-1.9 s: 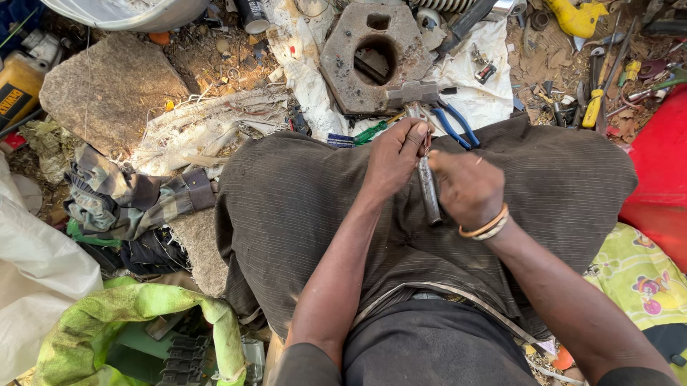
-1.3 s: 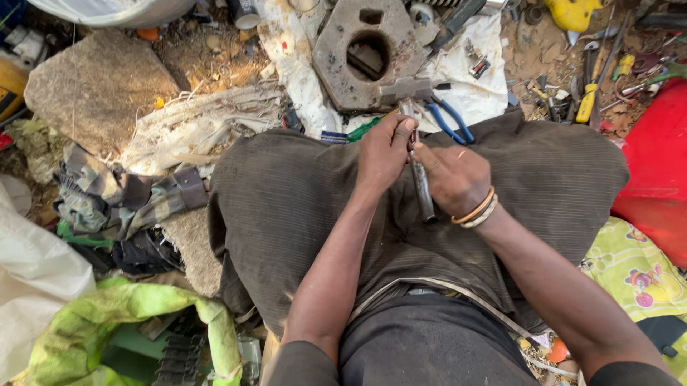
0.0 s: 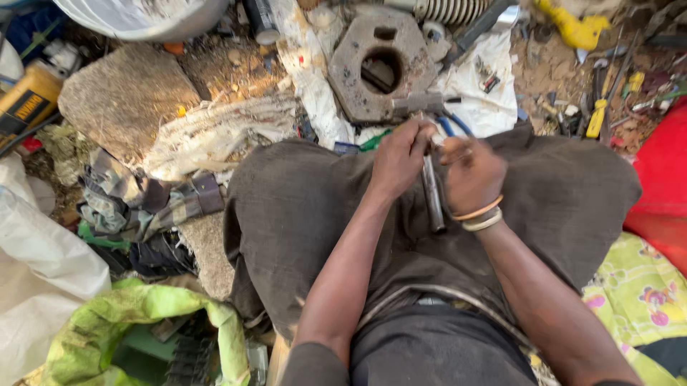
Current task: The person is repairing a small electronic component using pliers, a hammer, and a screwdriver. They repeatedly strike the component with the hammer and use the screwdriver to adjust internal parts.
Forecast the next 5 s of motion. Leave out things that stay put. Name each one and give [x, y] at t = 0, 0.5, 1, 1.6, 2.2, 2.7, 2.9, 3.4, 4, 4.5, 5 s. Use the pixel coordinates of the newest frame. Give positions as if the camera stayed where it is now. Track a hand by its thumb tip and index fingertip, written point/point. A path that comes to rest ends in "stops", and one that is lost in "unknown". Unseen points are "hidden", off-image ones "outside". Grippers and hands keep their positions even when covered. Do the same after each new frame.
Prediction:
blue-handled pliers: [451, 122] [451, 122] hidden hidden [449, 116] [513, 96] [474, 114] [436, 120] [439, 114] [434, 133] [430, 151]
small metal and plastic switch part: [436, 138] [408, 121] [366, 101] [406, 105] [403, 105] [395, 92] [401, 94] [407, 91] [405, 92] [405, 98] [406, 104]
left hand: [429, 126]/[430, 123] [405, 118]/[406, 110] [375, 104]/[368, 83] [411, 116]/[409, 93] [405, 118]/[401, 107] [395, 105]/[393, 92] [402, 106]/[400, 92] [405, 105]/[400, 95] [406, 104]/[399, 99] [393, 99]/[407, 87] [390, 100]/[409, 99]
right hand: [458, 141]/[451, 138] [465, 130]/[456, 133] outside [450, 119]/[453, 101] [444, 135]/[459, 112] [493, 102]/[514, 77] [476, 128]/[456, 100] [443, 142]/[439, 103] [456, 141]/[443, 103] [429, 148]/[439, 128] [429, 160]/[407, 167]

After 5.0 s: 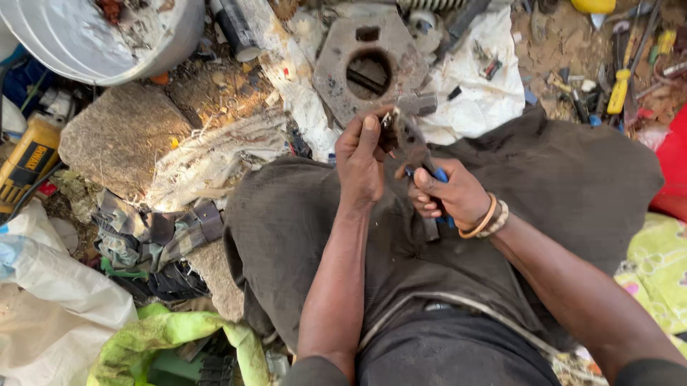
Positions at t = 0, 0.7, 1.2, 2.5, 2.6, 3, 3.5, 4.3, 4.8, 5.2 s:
blue-handled pliers: [421, 164] [436, 160] [440, 180] [431, 175] [431, 182] [446, 184] [447, 168] [454, 169] [486, 151] [478, 123]
small metal and plastic switch part: [389, 118] [402, 117] [404, 127] [384, 134] [393, 143] hidden hidden hidden hidden hidden
left hand: [371, 118]/[392, 111] [391, 123]/[397, 108] [382, 133]/[413, 119] [374, 130]/[384, 125] [398, 149]/[392, 141] [173, 325]/[170, 334] [218, 327]/[187, 306] [140, 138]/[138, 133] [198, 48]/[174, 31] [349, 114]/[351, 110]
right hand: [421, 174]/[401, 180] [439, 162]/[411, 156] [458, 170]/[424, 197] [425, 179]/[416, 186] [423, 183]/[410, 191] [454, 161]/[418, 159] [457, 148]/[422, 151] [459, 152]/[429, 155] [485, 134]/[469, 134] [475, 117]/[475, 115]

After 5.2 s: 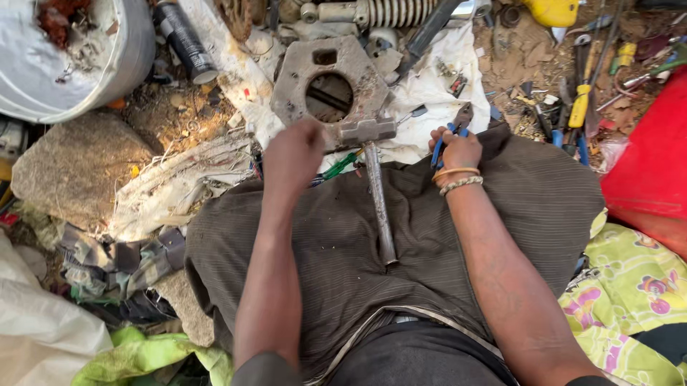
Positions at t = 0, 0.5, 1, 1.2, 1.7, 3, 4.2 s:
steel hammer: [375, 178] [375, 178] [375, 178] [375, 178] [375, 178] [375, 178] [401, 193]
blue-handled pliers: [452, 136] [456, 141] [458, 142] [454, 141] [460, 152] stops
small black electronic component with red button: [458, 85] [458, 85] [458, 85] [458, 85] [458, 85] [368, 118] [332, 135]
left hand: [319, 137]/[321, 133] [370, 210]/[364, 198] [294, 154]/[299, 145] [272, 156]/[248, 165] [235, 103]/[214, 98] [368, 135]/[362, 119] [319, 152]/[316, 145]
right hand: [448, 131]/[448, 128] [451, 136]/[461, 128] [451, 136]/[457, 131] [450, 141]/[459, 132] [465, 128]/[493, 114] [397, 142]/[402, 131] [390, 176]/[384, 175]

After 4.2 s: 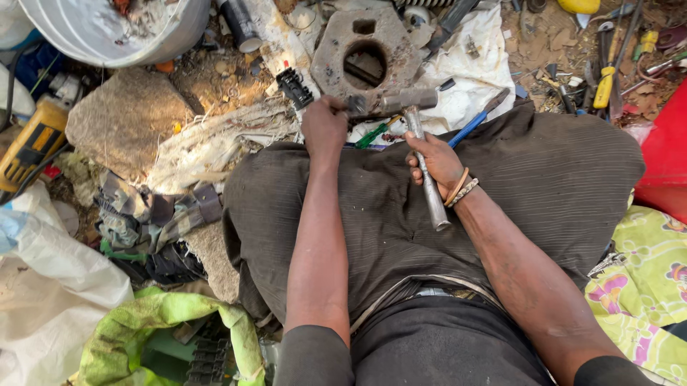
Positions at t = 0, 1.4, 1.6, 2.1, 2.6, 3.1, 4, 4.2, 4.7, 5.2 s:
steel hammer: [420, 145] [366, 101] [374, 93] [353, 106] [343, 109] [354, 95] [360, 85] [359, 102] [366, 89] [355, 96]
small black electronic component with red button: [354, 104] [341, 106] [338, 99] [338, 104] [339, 108] [341, 102] [346, 105] [350, 104] [343, 103] [343, 105]
left hand: [342, 113]/[340, 106] [336, 120]/[311, 99] [338, 110]/[324, 99] [337, 113]/[321, 99] [331, 120]/[325, 99] [329, 118]/[310, 99] [328, 116]/[315, 100] [329, 118]/[320, 106] [328, 117]/[324, 102] [295, 93]/[320, 102]
right hand: [409, 132]/[403, 136] [362, 119]/[368, 89] [368, 118]/[377, 83] [351, 124]/[357, 91] [345, 128]/[347, 96] [354, 114]/[361, 84] [370, 108]/[373, 72] [360, 116]/[362, 77] [374, 108]/[378, 75] [363, 113]/[362, 80]

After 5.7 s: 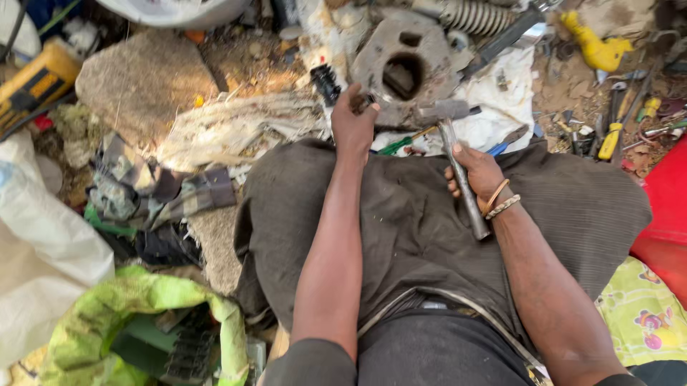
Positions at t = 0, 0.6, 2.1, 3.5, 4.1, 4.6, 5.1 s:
steel hammer: [455, 155] [432, 169] [440, 147] [435, 107] [407, 124] [439, 131] [436, 127]
small black electronic component with red button: [365, 102] [426, 120] [383, 103] [373, 100] [371, 105] [370, 94] [375, 111]
left hand: [376, 105]/[359, 84] [418, 115]/[417, 95] [376, 117]/[374, 113] [361, 107]/[357, 112] [357, 109]/[355, 113] [363, 103]/[360, 100] [363, 112]/[357, 112]
right hand: [453, 144]/[445, 146] [433, 122]/[432, 115] [430, 152]/[427, 156] [425, 133]/[421, 132] [402, 142]/[408, 126] [435, 153]/[429, 139] [433, 155]/[429, 135]

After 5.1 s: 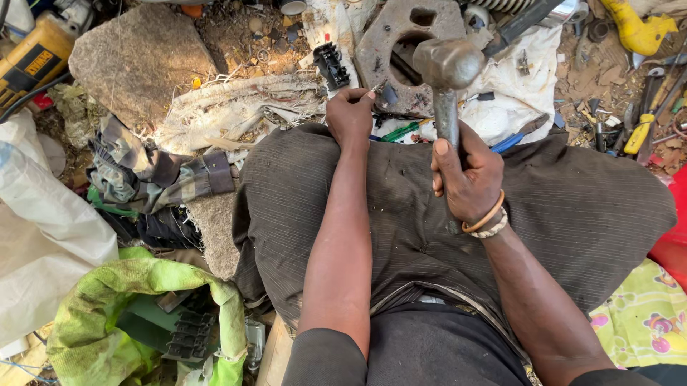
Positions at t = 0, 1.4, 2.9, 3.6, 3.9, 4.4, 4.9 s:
steel hammer: [447, 116] [476, 94] [431, 120] [432, 112] [452, 127] [450, 118] [412, 111]
left hand: [371, 95]/[365, 95] [370, 94]/[358, 88] [367, 92]/[356, 85] [369, 98]/[356, 89] [373, 98]/[371, 93] [367, 99]/[366, 90] [368, 95]/[352, 83]
right hand: [441, 146]/[439, 124] [468, 130]/[457, 131] [426, 153]/[426, 147] [425, 122]/[441, 111] [455, 126]/[439, 130] [459, 113]/[434, 121] [407, 131]/[422, 116]

